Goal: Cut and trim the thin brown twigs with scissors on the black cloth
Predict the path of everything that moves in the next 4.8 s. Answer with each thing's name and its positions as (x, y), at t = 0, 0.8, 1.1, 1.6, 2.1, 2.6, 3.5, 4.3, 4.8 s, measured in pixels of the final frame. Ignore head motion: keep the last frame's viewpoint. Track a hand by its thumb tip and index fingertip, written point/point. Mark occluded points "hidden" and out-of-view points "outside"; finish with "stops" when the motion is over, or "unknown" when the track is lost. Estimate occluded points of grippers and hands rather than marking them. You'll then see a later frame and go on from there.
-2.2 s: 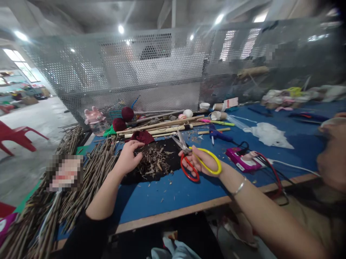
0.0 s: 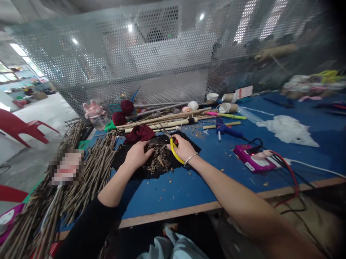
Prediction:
scissors with red and yellow handles: (172, 144) (179, 157) (176, 161) (165, 159) (167, 159) (163, 164) (172, 161) (180, 166) (173, 160)
pile of small twig clippings: (158, 157) (154, 154) (151, 156) (149, 158) (149, 159) (148, 159) (149, 159) stops
left hand: (154, 150)/(149, 144) (146, 154)/(144, 149) (149, 156)/(144, 146) (150, 160)/(147, 158) (144, 151)/(143, 149) (149, 155)/(144, 147) (142, 153)/(141, 142) (141, 153)/(142, 157) (146, 158)/(147, 159)
right hand: (167, 145)/(171, 138) (166, 148)/(169, 159) (160, 157)/(170, 168) (147, 158)/(163, 169) (153, 151)/(162, 165) (149, 152)/(161, 171) (155, 158)/(167, 167) (163, 157)/(172, 172) (155, 156)/(168, 167)

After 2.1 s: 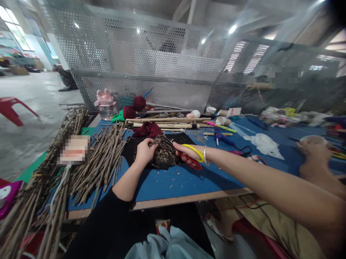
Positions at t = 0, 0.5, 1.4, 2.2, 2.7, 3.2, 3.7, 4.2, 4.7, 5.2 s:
scissors with red and yellow handles: (184, 151) (180, 155) (188, 154) (195, 159) (188, 153) (188, 155) (187, 161) (189, 151) (195, 138) (196, 143)
pile of small twig clippings: (164, 150) (165, 150) (163, 151) (167, 151) (166, 152) (166, 151) (165, 150) (164, 152) (163, 151) (171, 147)
left hand: (156, 144)/(155, 143) (162, 147)/(158, 140) (155, 146)/(153, 136) (156, 145)/(154, 149) (159, 150)/(159, 152) (157, 147)/(159, 146) (158, 144)/(154, 143) (155, 137)/(149, 136) (161, 135)/(159, 136) (158, 145)/(156, 136)
right hand: (174, 143)/(177, 157) (170, 143)/(177, 162) (174, 148)/(180, 159) (182, 148)/(185, 163) (174, 147)/(180, 160) (172, 149)/(181, 162) (176, 145)/(178, 165) (181, 139)/(180, 155) (194, 128)/(185, 139) (191, 134)/(186, 144)

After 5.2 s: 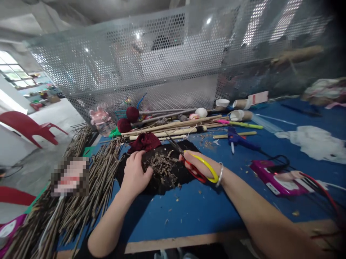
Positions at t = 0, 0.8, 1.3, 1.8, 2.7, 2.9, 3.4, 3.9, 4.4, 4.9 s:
scissors with red and yellow handles: (193, 162) (194, 151) (195, 151) (195, 152) (178, 174) (181, 171) (180, 165) (179, 166) (179, 167) (184, 167)
pile of small twig clippings: (163, 168) (153, 166) (153, 167) (150, 165) (161, 167) (158, 169) (156, 167) (153, 169) (153, 169) (157, 168)
left hand: (150, 165)/(148, 153) (178, 180)/(174, 173) (182, 184)/(178, 180) (175, 154)/(175, 157) (153, 165)/(155, 165) (144, 163)/(147, 158) (145, 177)/(144, 167) (126, 160)/(127, 155) (131, 165)/(130, 152) (148, 173)/(145, 158)
right hand: (184, 151)/(182, 161) (191, 139)/(187, 149) (191, 140)/(187, 148) (189, 142)/(187, 151) (167, 184)/(170, 170) (169, 178)/(172, 164) (169, 171)/(173, 159) (168, 173)/(173, 161) (167, 173)/(173, 160) (173, 163)/(172, 166)

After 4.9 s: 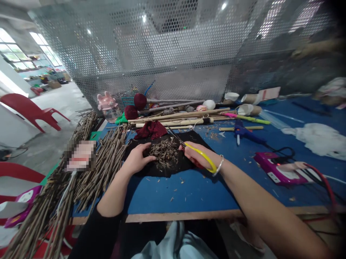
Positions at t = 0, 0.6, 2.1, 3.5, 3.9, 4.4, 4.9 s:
scissors with red and yellow handles: (192, 152) (181, 174) (177, 169) (203, 139) (200, 143) (199, 142) (194, 157)
left hand: (154, 158)/(151, 144) (154, 153)/(153, 151) (155, 154)/(156, 152) (159, 152)/(149, 155) (177, 140)/(173, 139) (176, 140)/(175, 135) (155, 140)/(151, 138)
right hand: (182, 147)/(179, 151) (170, 151)/(169, 179) (162, 150)/(166, 171) (203, 127)/(192, 134) (201, 132)/(192, 137) (200, 133)/(191, 138) (191, 139)/(179, 155)

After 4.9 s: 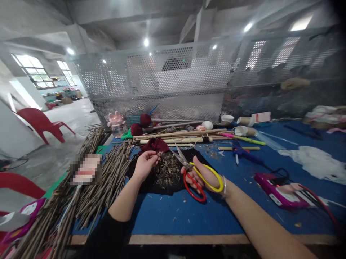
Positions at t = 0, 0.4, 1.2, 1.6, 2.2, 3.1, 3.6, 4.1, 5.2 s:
scissors with red and yellow handles: (196, 174) (187, 181) (187, 185) (190, 193) (190, 185) (203, 164) (196, 179) (183, 177) (198, 169)
left hand: (159, 156)/(155, 154) (161, 164)/(158, 160) (160, 167)/(160, 164) (159, 164)/(157, 161) (158, 165)/(157, 164) (169, 157)/(169, 152) (160, 162)/(162, 160) (164, 168)/(154, 146) (153, 158)/(152, 156)
right hand: (192, 157)/(182, 172) (175, 166)/(177, 185) (173, 170)/(176, 186) (176, 173)/(176, 192) (180, 167)/(178, 188) (201, 151)/(193, 163) (182, 178)/(192, 185) (170, 179)/(183, 186) (187, 169)/(198, 169)

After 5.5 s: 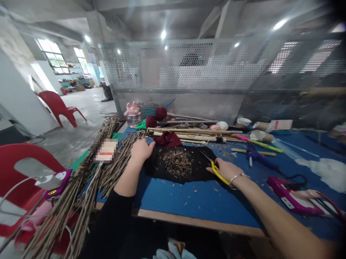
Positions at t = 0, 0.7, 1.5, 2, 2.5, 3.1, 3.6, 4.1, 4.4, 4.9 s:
bundle of short thin brown twigs: (120, 162) (129, 154) (128, 157) (129, 159) (128, 165) (132, 165) (131, 165) (132, 159) (135, 155) (132, 166)
phone with white cable: (107, 150) (107, 150) (107, 150) (107, 150) (107, 150) (113, 150) (101, 145) (108, 148) (106, 151) (114, 152)
left hand: (155, 144)/(148, 143) (127, 164)/(125, 160) (125, 176)/(116, 168) (125, 176)/(115, 167) (79, 187)/(78, 166) (114, 161)/(105, 144) (104, 154)/(99, 145) (109, 159)/(99, 142) (106, 164)/(96, 144) (115, 164)/(105, 143)
right hand: (207, 167)/(215, 167) (191, 173)/(194, 168) (120, 153)/(118, 153) (124, 153)/(123, 155) (124, 156)/(120, 157) (124, 158)/(121, 154) (124, 160)/(120, 161) (132, 146)/(130, 148) (139, 135)/(141, 139) (136, 152)/(131, 151)

